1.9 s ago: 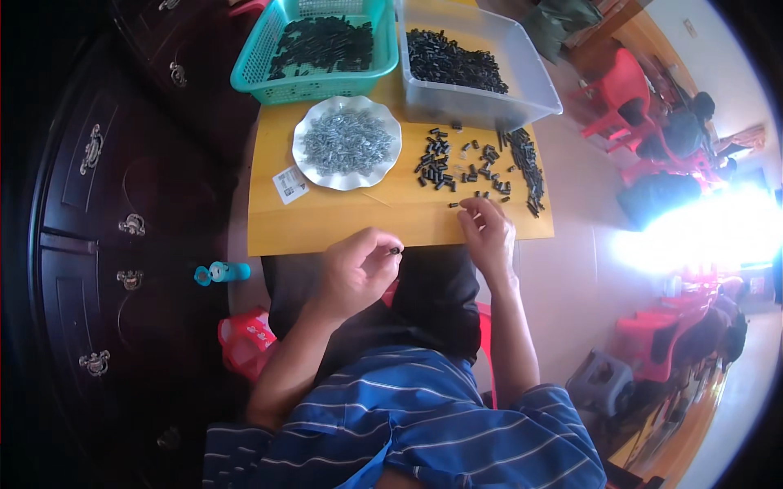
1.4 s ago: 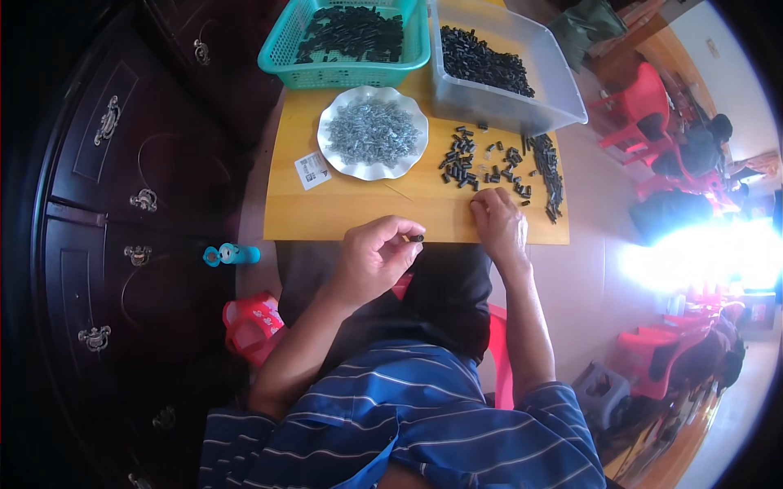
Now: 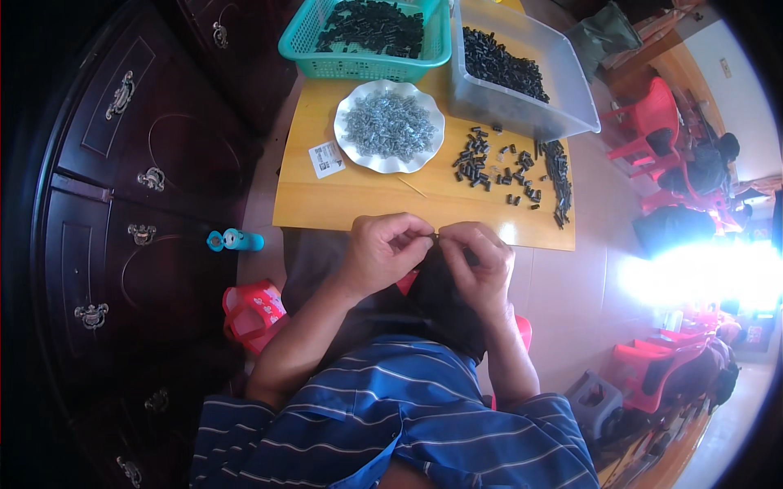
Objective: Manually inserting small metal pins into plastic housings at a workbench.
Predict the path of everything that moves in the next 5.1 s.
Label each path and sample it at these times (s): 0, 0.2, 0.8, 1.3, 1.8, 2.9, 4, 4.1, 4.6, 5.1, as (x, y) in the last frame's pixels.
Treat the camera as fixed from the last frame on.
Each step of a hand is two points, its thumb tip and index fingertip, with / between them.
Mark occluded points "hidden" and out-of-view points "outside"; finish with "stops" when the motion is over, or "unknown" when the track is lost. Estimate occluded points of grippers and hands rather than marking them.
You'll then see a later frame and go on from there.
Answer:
left hand: (426, 238)/(427, 232) (427, 240)/(428, 235) (428, 242)/(431, 235) (426, 244)/(436, 234) (427, 247)/(440, 239) (430, 257)/(440, 242) (407, 223)/(410, 217) (409, 228)/(412, 221) (415, 234)/(417, 230) (417, 236)/(419, 230)
right hand: (449, 240)/(449, 231) (449, 244)/(446, 235) (455, 240)/(446, 233) (456, 240)/(438, 241) (455, 246)/(423, 237) (449, 252)/(424, 245) (448, 153)/(440, 142) (439, 224)/(422, 234) outside (457, 275)/(455, 283)

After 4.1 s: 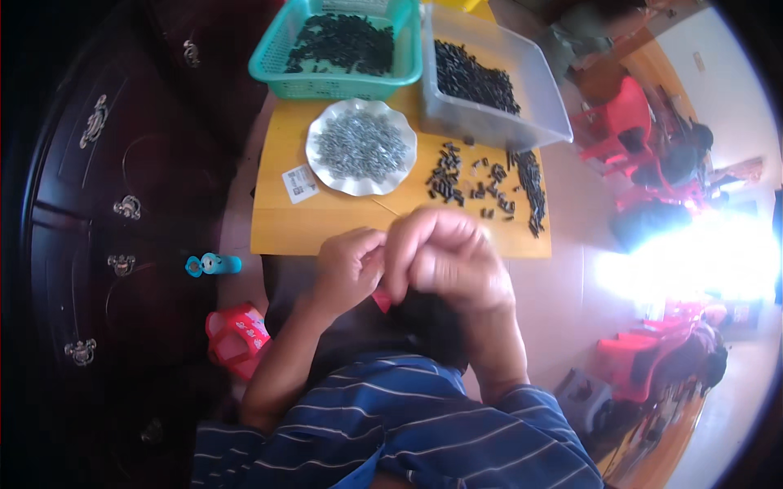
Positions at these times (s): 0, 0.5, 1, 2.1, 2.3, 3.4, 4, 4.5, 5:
black plastic housing: hidden hidden hidden (454, 213) (462, 247) (457, 244) hidden hidden hidden
left hand: (389, 249)/(391, 241) (394, 253)/(396, 249) (396, 254)/(398, 248) (448, 214)/(447, 210) (458, 247)/(462, 240) (449, 208)/(451, 203) (464, 149)/(463, 144) (466, 145)/(462, 146) (460, 146)/(453, 144)
right hand: (421, 255)/(405, 264) outside (439, 293)/(438, 299) (469, 243)/(464, 248) (471, 242)/(460, 243) (472, 239)/(458, 241) (451, 247)/(444, 250) stops

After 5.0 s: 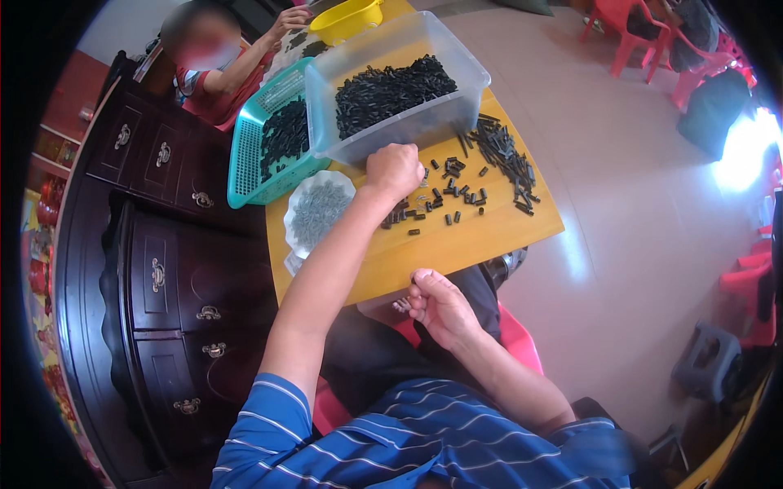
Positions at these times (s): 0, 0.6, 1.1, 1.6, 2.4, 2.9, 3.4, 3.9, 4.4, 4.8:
small black plastic insert: hidden hidden hidden hidden hidden hidden hidden (384, 208) (389, 280) (388, 287)
left hand: (415, 163)/(409, 164) (399, 270)/(400, 264) (389, 282)/(391, 274) (391, 283)/(394, 275) (387, 209)/(390, 201) (377, 199)/(380, 194) (385, 212)/(385, 207) (381, 211)/(380, 208) (379, 285)/(377, 276) (382, 292)/(380, 284)
right hand: (422, 272)/(416, 277) (418, 281)/(416, 274) (411, 284)/(403, 279) (408, 288)/(404, 275) (406, 289)/(402, 281) stops

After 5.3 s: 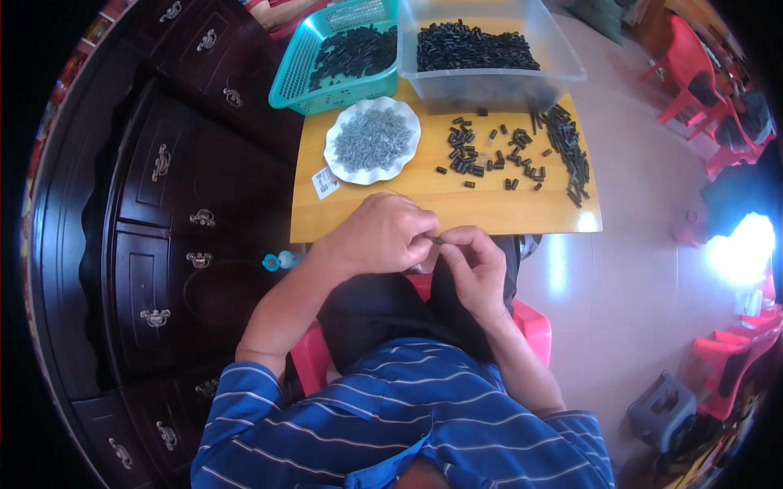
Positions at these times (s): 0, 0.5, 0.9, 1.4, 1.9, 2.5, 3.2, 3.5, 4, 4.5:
left hand: (424, 240)/(421, 235) (440, 237)/(445, 233) (445, 253)/(463, 226) (452, 250)/(457, 224) (457, 251)/(453, 222) (445, 252)/(449, 225) (400, 175)/(408, 160) (344, 68)/(345, 52) (383, 190)/(375, 176) (367, 190)/(364, 183)
right hand: (445, 245)/(448, 241) (442, 247)/(443, 237) (461, 234)/(449, 235) (465, 234)/(449, 232) (466, 236)/(446, 231) (466, 243)/(441, 235) (452, 235)/(436, 232) stops

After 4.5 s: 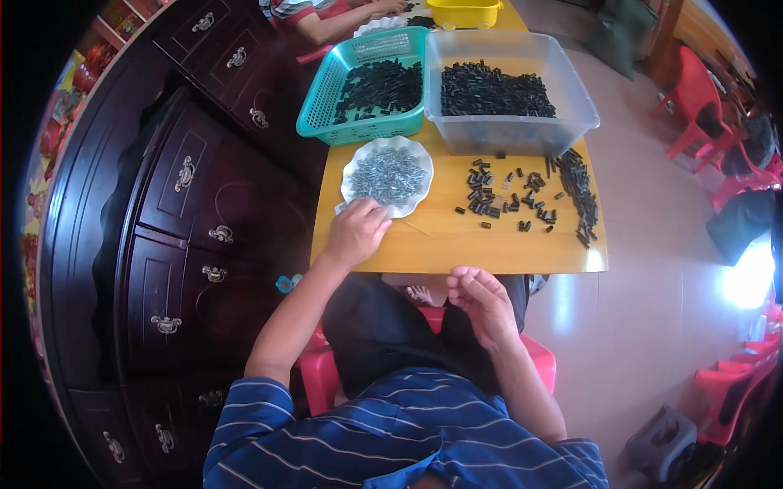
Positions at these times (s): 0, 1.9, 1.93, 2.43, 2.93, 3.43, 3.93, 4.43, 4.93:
black plastic housing: hidden (454, 184) (454, 189) (459, 229) (462, 275) (460, 279) (450, 282) (451, 281) (461, 278)
left hand: (388, 224)/(385, 218) (452, 187)/(455, 180) (451, 191)/(454, 183) (463, 275)/(480, 258) (422, 177)/(429, 171) (421, 178)/(426, 166) (487, 190)/(487, 188) (492, 191)/(491, 190) (464, 248)/(462, 243)

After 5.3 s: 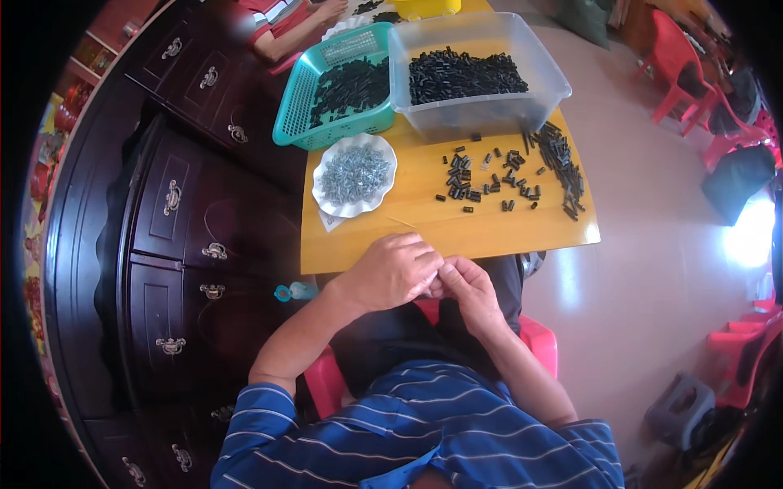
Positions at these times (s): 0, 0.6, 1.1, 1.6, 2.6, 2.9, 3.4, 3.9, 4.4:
left hand: (431, 274)/(430, 266) (430, 264)/(431, 264) (432, 269)/(433, 266) (432, 273)/(435, 268) (429, 248)/(431, 240) (438, 216)/(441, 212) (464, 202)/(468, 188) (429, 172)/(434, 164) (439, 166)/(439, 164)
right hand: (446, 265)/(435, 274) (443, 268)/(435, 274) (446, 266)/(436, 274) (449, 265)/(437, 269) (461, 258)/(450, 255) stops

